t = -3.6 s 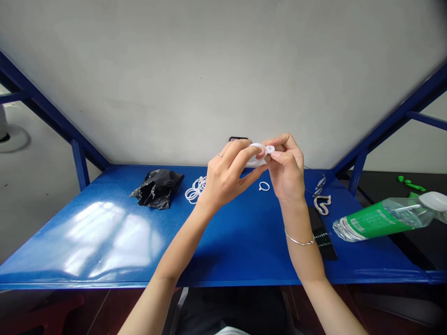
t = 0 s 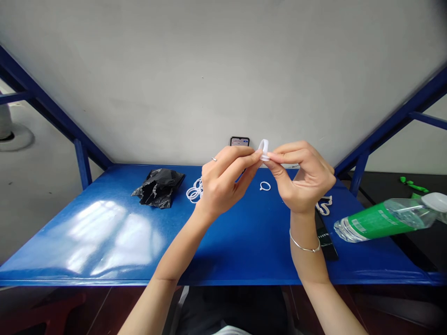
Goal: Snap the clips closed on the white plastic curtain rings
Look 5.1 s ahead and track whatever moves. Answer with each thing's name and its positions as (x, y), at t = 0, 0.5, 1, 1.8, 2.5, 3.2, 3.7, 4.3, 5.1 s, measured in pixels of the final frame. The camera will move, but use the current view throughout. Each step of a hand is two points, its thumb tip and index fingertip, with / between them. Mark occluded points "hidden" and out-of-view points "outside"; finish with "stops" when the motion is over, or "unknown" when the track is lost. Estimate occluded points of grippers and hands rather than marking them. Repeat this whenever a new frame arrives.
white plastic curtain ring: (264, 152) (261, 155) (258, 156) (258, 157) (256, 157) (257, 157) (257, 157) (257, 155) (264, 155)
right hand: (266, 159)/(266, 162) (264, 158)/(263, 158) (265, 157)/(262, 158) (263, 161)/(262, 160) (263, 162)/(260, 160) (262, 159)/(260, 161) (262, 160)/(261, 161) (264, 157)/(260, 155) (267, 160)/(269, 155)

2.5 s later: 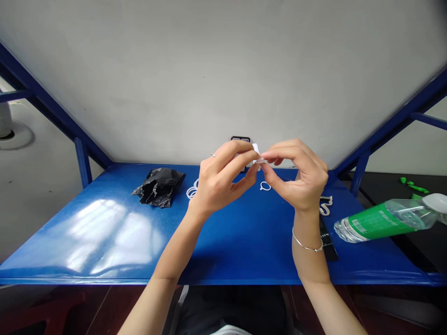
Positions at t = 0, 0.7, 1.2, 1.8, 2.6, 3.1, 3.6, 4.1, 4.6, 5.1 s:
white plastic curtain ring: (257, 156) (258, 156) (257, 157) (258, 154) (265, 155) (259, 159) (250, 155) (251, 155) (247, 156) (249, 158)
left hand: (257, 161)/(260, 160) (259, 162)/(261, 159) (258, 161)/(260, 160) (257, 160)/(261, 155) (263, 164)/(264, 156) (269, 178)/(275, 143) (257, 162)/(266, 141) (260, 168)/(259, 131) (261, 169)/(255, 142) (262, 169)/(254, 143)
right hand: (263, 161)/(261, 160) (262, 159)/(261, 160) (262, 160)/(262, 160) (265, 157)/(260, 154) (268, 159)/(269, 155) (268, 164)/(268, 159) (266, 161)/(267, 156) (268, 157)/(268, 155) (265, 159)/(269, 157) (264, 159)/(270, 161)

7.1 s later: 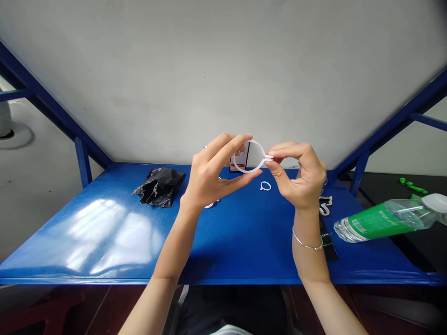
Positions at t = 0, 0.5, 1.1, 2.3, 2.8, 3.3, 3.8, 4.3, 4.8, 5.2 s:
white plastic curtain ring: (249, 156) (249, 158) (249, 161) (252, 159) (257, 158) (258, 161) (254, 160) (257, 158) (267, 156) (270, 154)
left hand: (261, 167)/(259, 139) (260, 167)/(257, 143) (261, 169)/(257, 146) (265, 172)/(261, 143) (263, 172)/(266, 143) (262, 177)/(267, 147) (262, 179)/(264, 148) (261, 173)/(265, 139) (258, 166)/(265, 152) (257, 159)/(262, 153)
right hand: (265, 161)/(270, 160) (265, 162)/(264, 158) (266, 164)/(258, 166) (269, 162)/(263, 166) (260, 169)/(264, 145) (256, 172)/(250, 144) (249, 178)/(246, 141) (252, 169)/(248, 139) (265, 166)/(262, 134) (262, 166)/(261, 130)

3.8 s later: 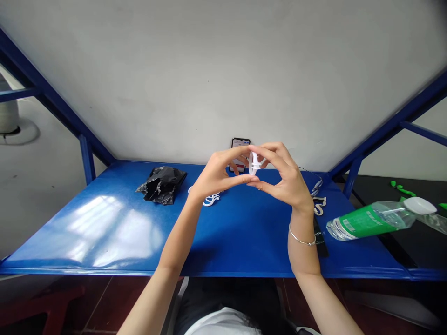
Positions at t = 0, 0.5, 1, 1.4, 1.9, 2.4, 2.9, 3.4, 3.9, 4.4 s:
white plastic curtain ring: (254, 164) (256, 162) (265, 161) (268, 159) (263, 158) (264, 159) (262, 163) (263, 163) (262, 161) (264, 157)
left hand: (260, 181)/(262, 153) (259, 176)/(264, 145) (257, 169)/(263, 157) (256, 162)/(261, 158) (252, 160)/(257, 156) (249, 160)/(253, 159) (245, 162)/(248, 166) (251, 165)/(253, 163) (251, 160)/(251, 161) (256, 161)/(257, 155)
right hand: (248, 180)/(247, 147) (251, 171)/(248, 145) (263, 169)/(261, 142) (261, 169)/(261, 138) (256, 165)/(253, 142) (257, 169)/(256, 142) (255, 172)/(254, 149) (253, 173)/(257, 151) (253, 170)/(255, 146) (253, 167)/(258, 142)

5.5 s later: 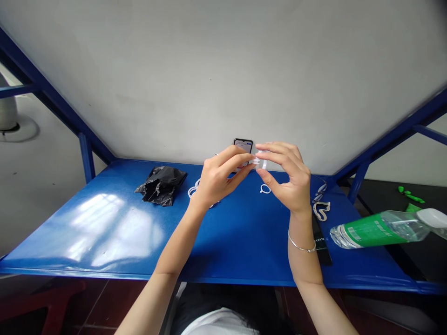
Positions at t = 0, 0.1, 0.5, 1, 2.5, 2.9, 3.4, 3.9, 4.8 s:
left hand: (254, 164)/(258, 162) (254, 164)/(258, 163) (255, 166)/(261, 167) (257, 169)/(262, 167) (259, 170)/(263, 170) (269, 179)/(266, 160) (266, 181)/(272, 157) (266, 177)/(271, 156) (268, 178)/(267, 158)
right hand: (258, 168)/(253, 156) (259, 167)/(254, 158) (260, 167)/(258, 165) (264, 166)/(261, 165) (265, 167)/(263, 167) stops

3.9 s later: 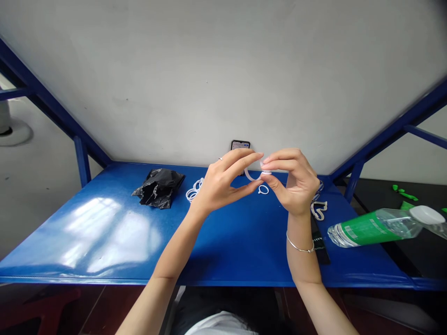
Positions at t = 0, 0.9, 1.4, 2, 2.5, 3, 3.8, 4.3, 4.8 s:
left hand: (262, 177)/(267, 157) (264, 179)/(263, 159) (263, 177)/(261, 158) (265, 177)/(264, 151) (261, 174)/(266, 163) (258, 171)/(263, 169) stops

